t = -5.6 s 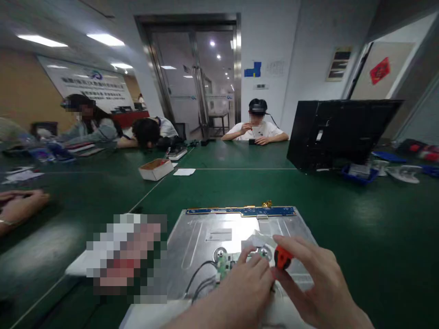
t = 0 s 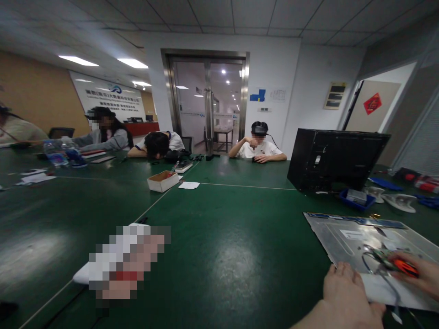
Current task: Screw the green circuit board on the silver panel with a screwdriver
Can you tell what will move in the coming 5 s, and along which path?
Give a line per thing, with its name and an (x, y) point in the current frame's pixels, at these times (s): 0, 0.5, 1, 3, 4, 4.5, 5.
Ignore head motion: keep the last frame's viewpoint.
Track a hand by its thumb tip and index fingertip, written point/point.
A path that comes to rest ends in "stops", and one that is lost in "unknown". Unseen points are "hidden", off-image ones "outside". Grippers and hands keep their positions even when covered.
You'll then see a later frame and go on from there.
silver display panel: (381, 256) (380, 254) (380, 254) hidden (273, 283) (251, 283) (238, 286)
orange and black screwdriver: hidden (410, 266) (402, 262) hidden hidden hidden (306, 325)
green circuit board: (392, 262) (393, 261) (393, 260) hidden (289, 300) (262, 302) (241, 311)
left hand: (390, 310)/(354, 272) (377, 308)/(358, 288) (376, 310)/(361, 293) unknown

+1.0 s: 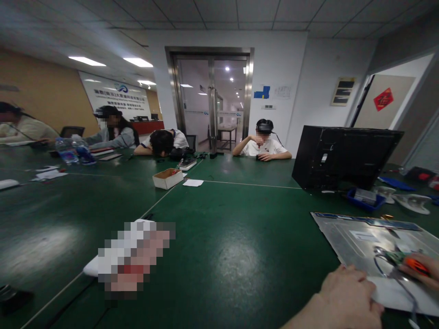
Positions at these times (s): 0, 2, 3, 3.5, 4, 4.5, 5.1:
silver display panel: (391, 257) hidden (277, 282) (255, 282) (242, 283) stops
orange and black screwdriver: (415, 266) hidden hidden hidden (312, 326) (287, 293) (277, 277)
green circuit board: (405, 263) hidden (293, 300) (266, 301) (245, 308) stops

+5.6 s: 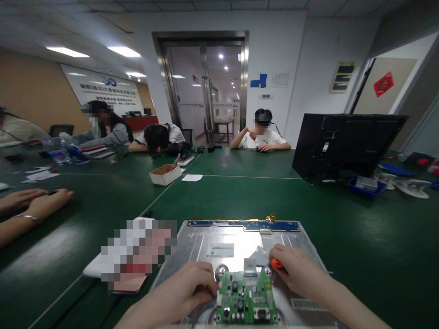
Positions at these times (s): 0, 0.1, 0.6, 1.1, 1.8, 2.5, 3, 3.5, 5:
orange and black screwdriver: (276, 264) (276, 264) (241, 247) (237, 242) (257, 309) (257, 245) (265, 310) (260, 322) (283, 234)
green circuit board: (246, 297) (246, 297) (246, 297) (246, 297) (244, 298) (244, 258) (244, 299) (245, 297) (264, 287)
left hand: (209, 297)/(218, 306) (209, 296)/(216, 307) (217, 253)/(220, 256) (218, 255)/(220, 255) (217, 256)/(222, 242) (218, 251)/(223, 244) (218, 254)/(222, 243) (218, 254)/(223, 243) (238, 246)/(242, 240)
right hand: (280, 269)/(272, 269) (281, 269)/(273, 270) (246, 255)/(240, 253) (235, 249)/(232, 246) (252, 324)/(239, 291) (249, 247)/(248, 252) (258, 310)/(255, 299) (252, 322)/(252, 311) (287, 206)/(269, 217)

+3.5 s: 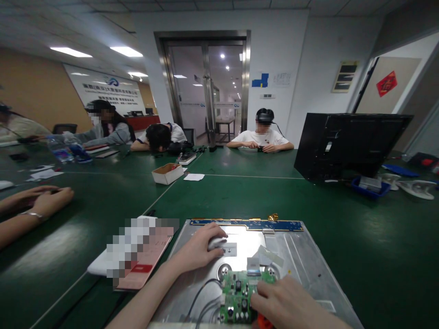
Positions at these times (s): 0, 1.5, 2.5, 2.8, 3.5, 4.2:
orange and black screwdriver: (264, 321) (287, 233) (285, 244) stops
green circuit board: (248, 296) (268, 286) stops
left hand: (221, 252)/(226, 242) (241, 245)/(245, 239) (238, 246)/(236, 247) (233, 259)/(234, 260) (245, 261)/(244, 263) (242, 265)/(246, 265)
right hand: (255, 321)/(255, 310) (292, 204)/(273, 216) (283, 213)/(270, 234) stops

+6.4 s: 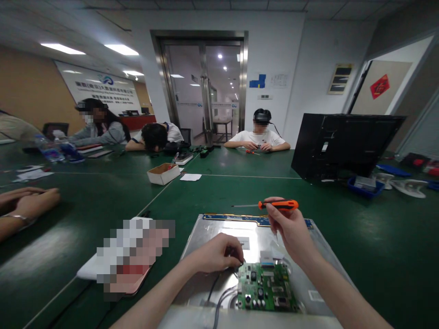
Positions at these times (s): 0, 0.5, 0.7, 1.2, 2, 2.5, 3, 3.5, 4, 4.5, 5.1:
orange and black screwdriver: (273, 205) (256, 229) (254, 231) (252, 233) (246, 235) stops
right hand: (266, 205)/(266, 204) (255, 232)/(263, 209) (252, 237)/(257, 214) (251, 239)/(254, 215) (244, 242)/(247, 216) (247, 242)/(249, 213) stops

